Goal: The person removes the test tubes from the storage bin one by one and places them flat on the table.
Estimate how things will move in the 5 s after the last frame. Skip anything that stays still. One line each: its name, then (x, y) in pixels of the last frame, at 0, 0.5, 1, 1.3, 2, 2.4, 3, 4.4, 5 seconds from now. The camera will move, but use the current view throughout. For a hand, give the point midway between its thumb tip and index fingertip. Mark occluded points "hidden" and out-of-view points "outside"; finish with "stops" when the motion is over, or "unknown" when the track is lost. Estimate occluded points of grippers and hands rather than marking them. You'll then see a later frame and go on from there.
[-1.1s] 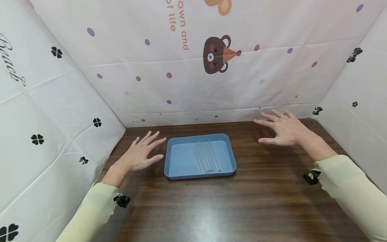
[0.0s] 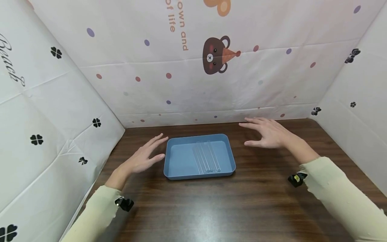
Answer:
left hand: (166, 147) (167, 149) (167, 149) (166, 151) (168, 158) (168, 161) stops
right hand: (244, 134) (241, 135) (236, 136) (233, 138) (228, 140) (224, 142) (220, 143) (213, 150) (211, 150)

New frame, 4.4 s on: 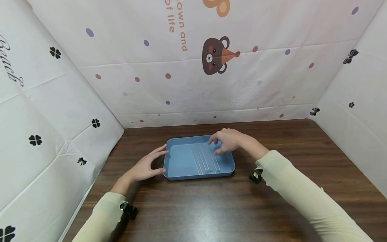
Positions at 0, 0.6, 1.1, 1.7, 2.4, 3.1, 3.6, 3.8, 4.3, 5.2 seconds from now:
clear glass test tube: (214, 157) (214, 157) (214, 157) (216, 156) (217, 156) (217, 156) (217, 156) (217, 156) (218, 155) (217, 149)

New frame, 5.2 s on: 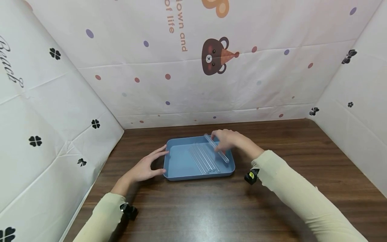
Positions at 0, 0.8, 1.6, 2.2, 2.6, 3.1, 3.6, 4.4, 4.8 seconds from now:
clear glass test tube: (216, 149) (222, 146) (236, 143) (244, 142) (250, 141) (252, 144) (251, 149) (250, 151) (250, 152)
right hand: (214, 146) (220, 143) (234, 140) (243, 140) (250, 138) (252, 142) (251, 147) (251, 151) (251, 152)

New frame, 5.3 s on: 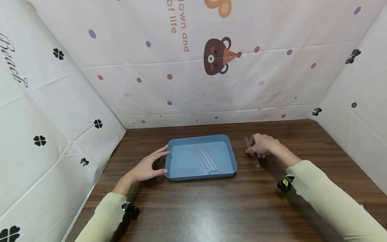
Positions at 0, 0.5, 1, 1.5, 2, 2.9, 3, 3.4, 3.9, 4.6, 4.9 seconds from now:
right hand: (252, 150) (252, 147) (253, 145) (249, 140) (243, 137) (233, 139) (232, 140) (225, 142) (216, 144) (211, 148) (210, 152)

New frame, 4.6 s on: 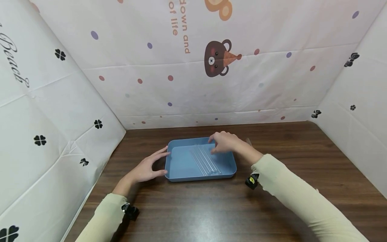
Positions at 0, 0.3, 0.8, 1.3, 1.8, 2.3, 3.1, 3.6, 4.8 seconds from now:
clear glass test tube: (211, 160) (211, 160) (211, 160) (214, 159) (216, 159) (217, 158) (214, 155) (214, 152) (222, 145)
right hand: (211, 149) (210, 153) (209, 156) (211, 156) (211, 157) (212, 158) (212, 156) (211, 154) (222, 147)

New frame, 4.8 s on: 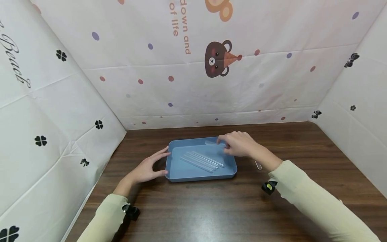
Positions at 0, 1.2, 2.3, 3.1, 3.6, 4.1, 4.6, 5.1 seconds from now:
clear glass test tube: (223, 146) (249, 142) (267, 141) (267, 150) (265, 154) stops
right hand: (223, 148) (251, 144) (266, 140) (268, 150) (268, 155) stops

